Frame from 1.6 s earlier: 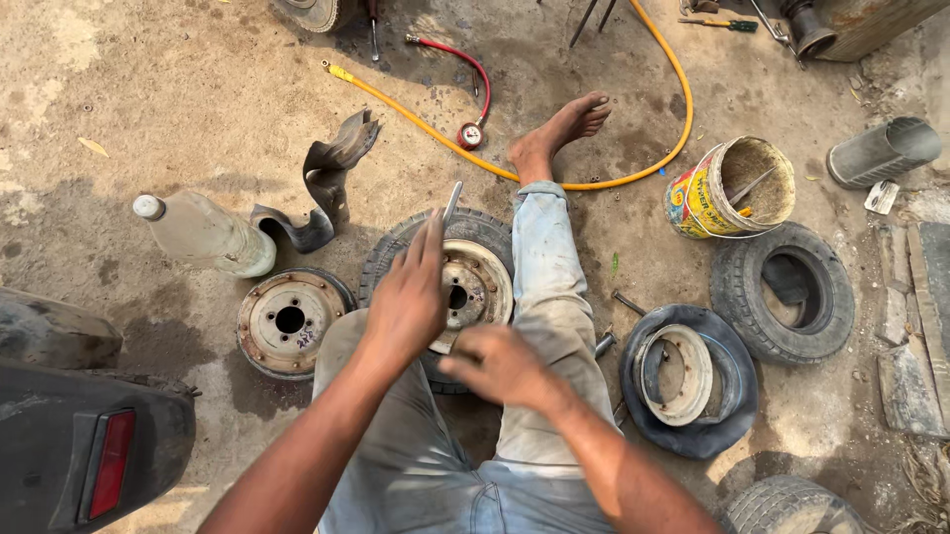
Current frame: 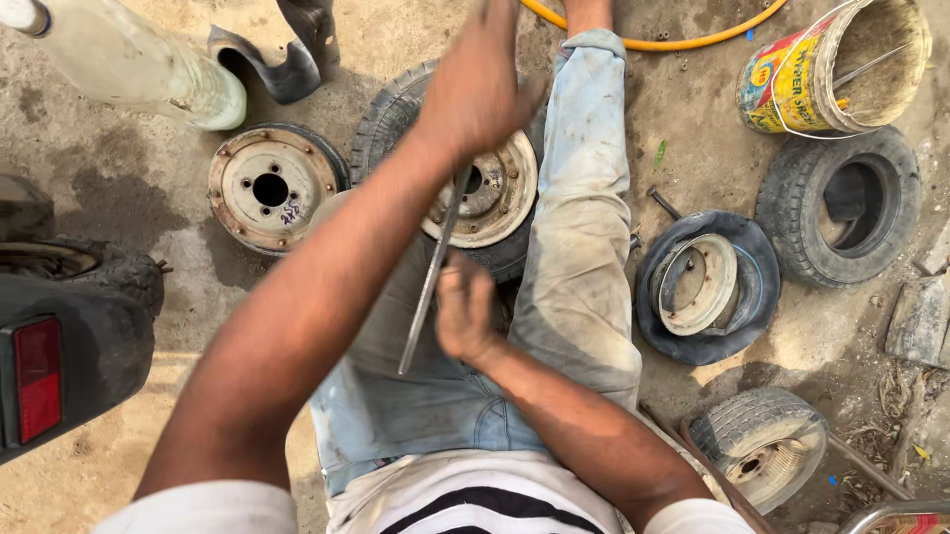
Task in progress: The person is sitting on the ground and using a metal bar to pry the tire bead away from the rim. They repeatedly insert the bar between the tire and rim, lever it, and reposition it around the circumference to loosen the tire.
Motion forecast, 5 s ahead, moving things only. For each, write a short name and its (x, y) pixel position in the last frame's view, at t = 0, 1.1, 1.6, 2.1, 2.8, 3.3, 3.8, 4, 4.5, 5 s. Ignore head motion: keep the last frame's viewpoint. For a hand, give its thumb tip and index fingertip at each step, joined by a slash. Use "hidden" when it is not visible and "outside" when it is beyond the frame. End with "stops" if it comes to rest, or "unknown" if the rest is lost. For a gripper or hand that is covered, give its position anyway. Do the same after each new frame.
metal bar with socket shaft (T-wrench): (442, 245) (396, 162) (384, 152) (433, 222) (373, 151) (381, 120) (431, 120) (466, 124) (526, 166) (526, 226)
left hand: (533, 72)/(513, 7) (202, 29)/(209, 59) unknown
right hand: (454, 258)/(440, 272) (464, 212)/(527, 203) (402, 271)/(437, 275) (525, 191)/(510, 185) (405, 185)/(421, 124) (450, 134)/(492, 118) (452, 144)/(507, 136) (456, 141)/(488, 122) (519, 175)/(528, 172) (522, 242)/(545, 234)

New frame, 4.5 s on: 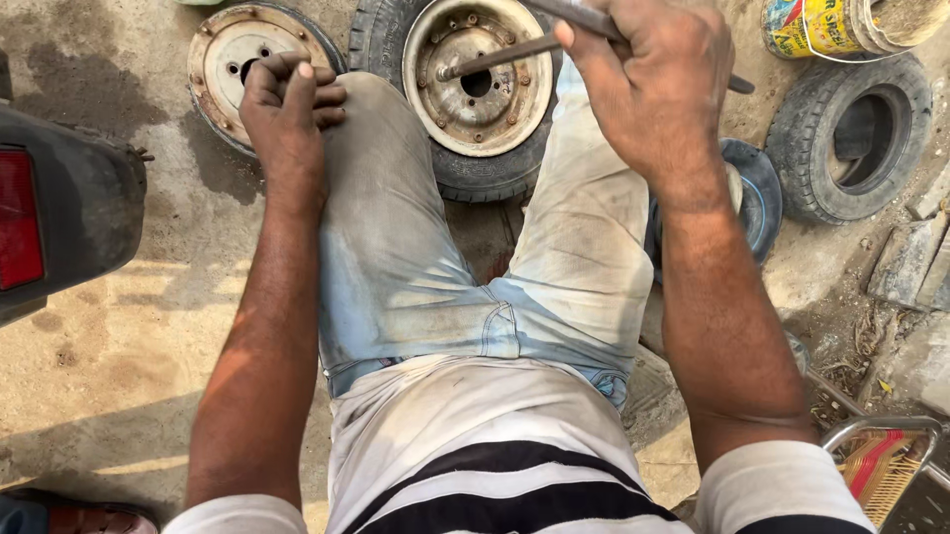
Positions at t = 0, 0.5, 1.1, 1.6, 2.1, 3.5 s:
metal bar with socket shaft (T-wrench): (579, 21) (561, 111) (568, 106) (531, 153) (543, 102) (506, 202)
left hand: (316, 66)/(306, 57) (322, 64)/(315, 57) (476, 37)/outside (590, 7)/(581, 23) outside/(533, 3) (616, 54)/(608, 24)
right hand: (570, 31)/(579, 30) (556, 129)/(580, 122) (574, 135)/(598, 136) (530, 162)/(517, 147) (577, 202)/(567, 178) (488, 271)/(496, 223)

